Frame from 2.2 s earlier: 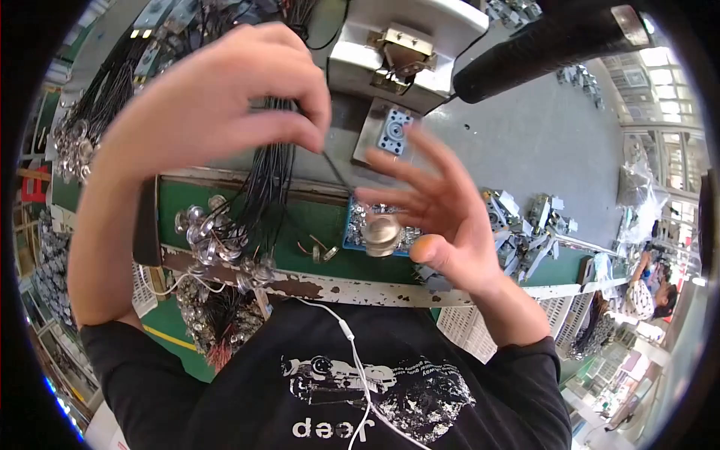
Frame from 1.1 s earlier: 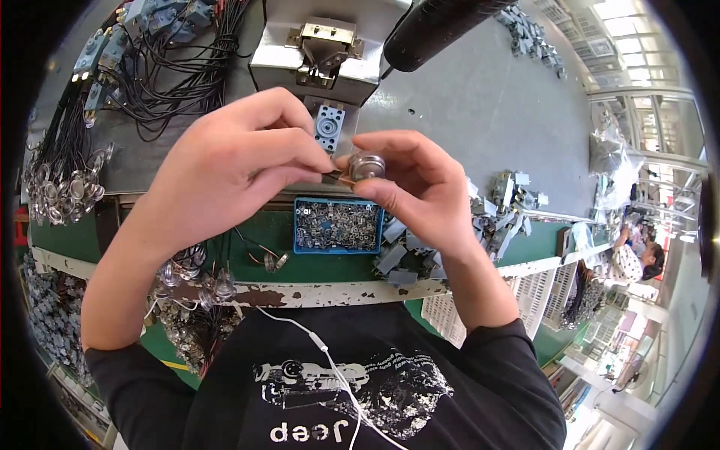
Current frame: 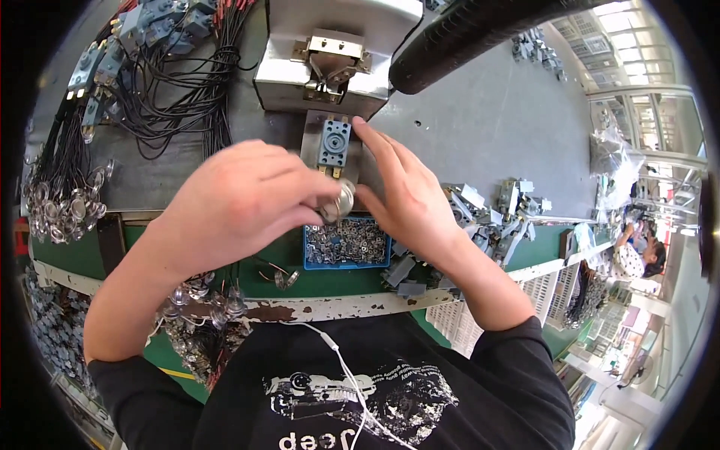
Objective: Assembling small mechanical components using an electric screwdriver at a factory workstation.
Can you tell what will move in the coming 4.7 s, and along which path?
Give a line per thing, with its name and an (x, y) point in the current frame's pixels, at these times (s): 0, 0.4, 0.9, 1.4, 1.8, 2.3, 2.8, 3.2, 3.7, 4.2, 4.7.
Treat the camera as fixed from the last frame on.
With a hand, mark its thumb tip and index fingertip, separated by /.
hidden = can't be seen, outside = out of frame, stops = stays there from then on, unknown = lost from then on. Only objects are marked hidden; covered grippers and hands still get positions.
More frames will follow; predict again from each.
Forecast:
black electric screwdriver: (472, 32) (472, 32) (478, 43) outside outside (448, 1) (424, 0) (442, 8) (386, 62) (518, 50) outside
round metal capsule with black wire: (338, 200) (336, 146) (340, 144) (333, 147) (332, 148) (334, 147) (336, 148) (334, 149) (331, 150) (336, 147) (336, 147)
left hand: (311, 228)/(327, 203) (312, 164)/(320, 142) (322, 163)/(316, 147) (326, 167)/(315, 147) (328, 169)/(319, 148) (326, 168)/(319, 144) (330, 163)/(324, 140) (327, 166)/(320, 143) (325, 163)/(320, 137) (334, 256)/(337, 251) (354, 261)/(356, 249)
right hand: (358, 190)/(358, 120) (511, 124)/(543, 71) outside outside unknown

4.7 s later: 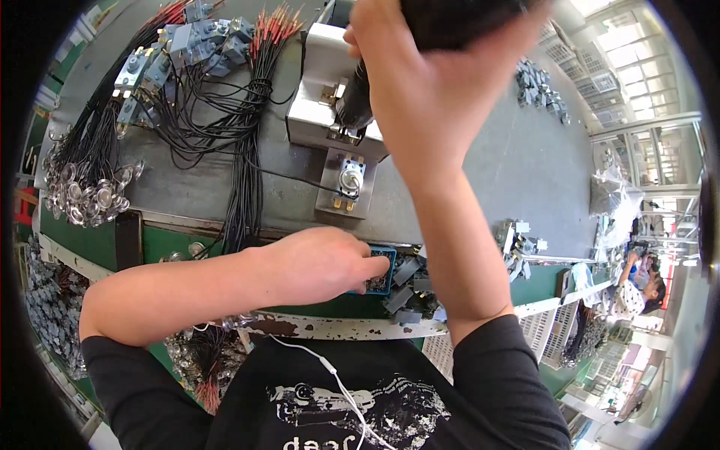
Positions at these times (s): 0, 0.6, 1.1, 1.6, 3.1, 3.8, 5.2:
black electric screwdriver: (428, 22) (508, 113) (497, 121) (462, 112) (473, 93) stops
blue-grey switch housing: hidden hidden hidden hidden (469, 232) (338, 185) (353, 177)
left hand: (358, 287)/(361, 276) (342, 200)/(335, 192) (343, 200)/(337, 169) (345, 199)/(339, 168) unknown
right hand: outside (422, 80)/(514, 41) (371, 96)/(450, 43) (353, 95)/(401, 49) (472, 242)/(460, 209) (360, 196)/(332, 187) (371, 210)/(349, 192)

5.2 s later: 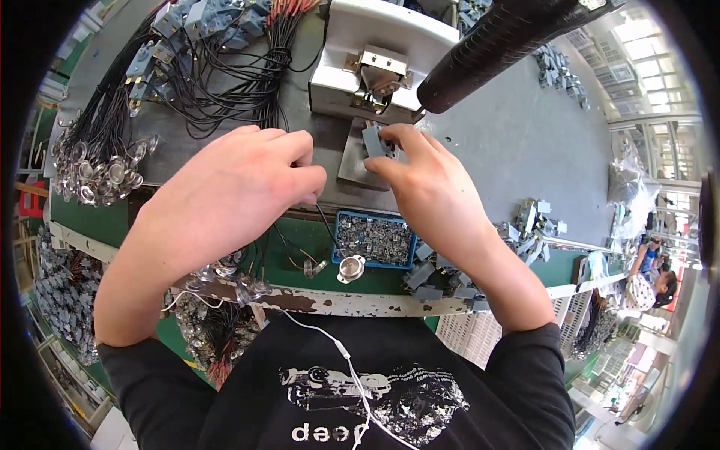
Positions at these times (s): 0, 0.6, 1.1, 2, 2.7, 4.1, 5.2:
black electric screwdriver: (501, 39) (501, 39) (501, 39) (501, 39) (501, 39) (467, 14) (498, 26)
round metal capsule with black wire: (351, 268) (353, 263) (412, 185) (404, 192) (360, 216) (374, 150) (372, 153)
left hand: (298, 200)/(296, 194) (300, 200)/(298, 188) (313, 177)/(334, 170) (352, 193)/(359, 180) (334, 235)/(351, 221) (363, 166)/(358, 148) (366, 170)/(360, 148)
right hand: (395, 179)/(373, 159) (365, 173)/(360, 141) (401, 200)/(379, 170) (407, 197)/(391, 168) (378, 217)/(367, 174) outside outside

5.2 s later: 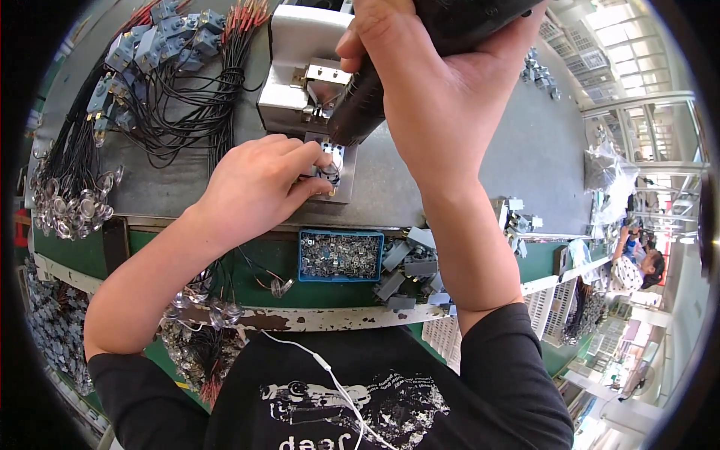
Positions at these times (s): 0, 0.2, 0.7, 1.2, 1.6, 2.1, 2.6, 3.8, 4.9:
black electric screwdriver: (439, 28) (424, 28) (422, 30) (451, 39) outside outside (454, 42) (409, 45) (406, 106)
left hand: (325, 188)/(318, 166) (325, 188)/(317, 166) (323, 187)/(316, 167) (321, 186)/(316, 164) (322, 187)/(317, 167) (324, 187)/(319, 164) (320, 188)/(317, 163) (324, 183)/(315, 163) (322, 262)/(323, 257)
right hand: outside outside (308, 4)/outside outside unknown

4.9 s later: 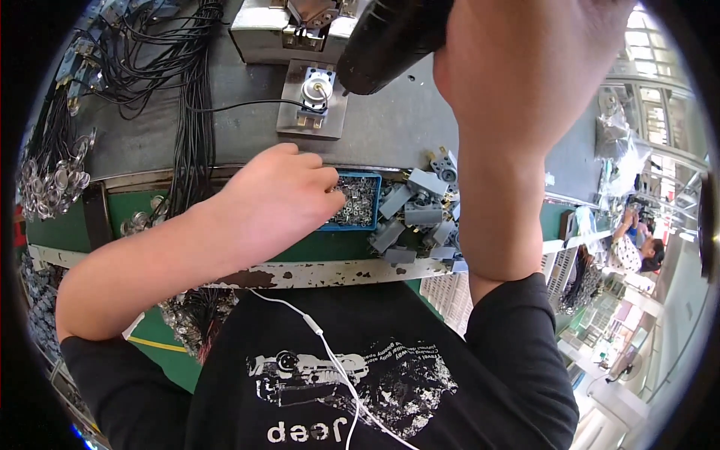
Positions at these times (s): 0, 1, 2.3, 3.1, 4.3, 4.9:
black electric screwdriver: (411, 28) outside (510, 1) outside (512, 3) (512, 3)
left hand: (311, 212)/(312, 207) (296, 140)/(300, 136) (313, 121)/(305, 88) (311, 122)/(314, 82) unknown

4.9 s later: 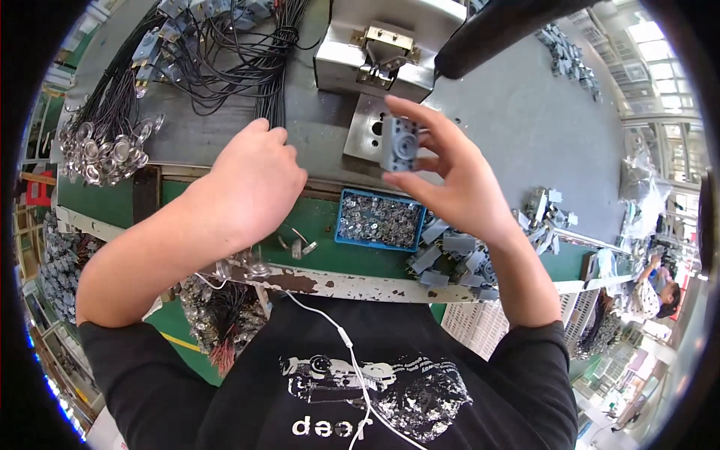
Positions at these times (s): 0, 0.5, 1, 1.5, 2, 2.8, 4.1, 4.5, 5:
blue-grey switch housing: (401, 144) (382, 127) stops
round metal capsule with black wire: hidden hidden (238, 267) (369, 272) (379, 265) (409, 164) (433, 180) (427, 185) (374, 201)
left hand: (280, 191)/(277, 188) (257, 217)/(257, 215) (224, 218)/(228, 225) (249, 194)/(265, 192) (319, 12)/outside (337, 155)/(368, 141) (370, 167)/(391, 155) (366, 171)/(397, 169) (346, 220)/(368, 200)
right hand: (389, 185)/(391, 97) (373, 156)/(388, 97) (254, 188)/(254, 195) (329, 220)/(308, 184) (342, 228)/(318, 192) (410, 166)/(391, 148) (424, 191)/(412, 147) (429, 189)/(405, 153) (388, 208)/(388, 159)

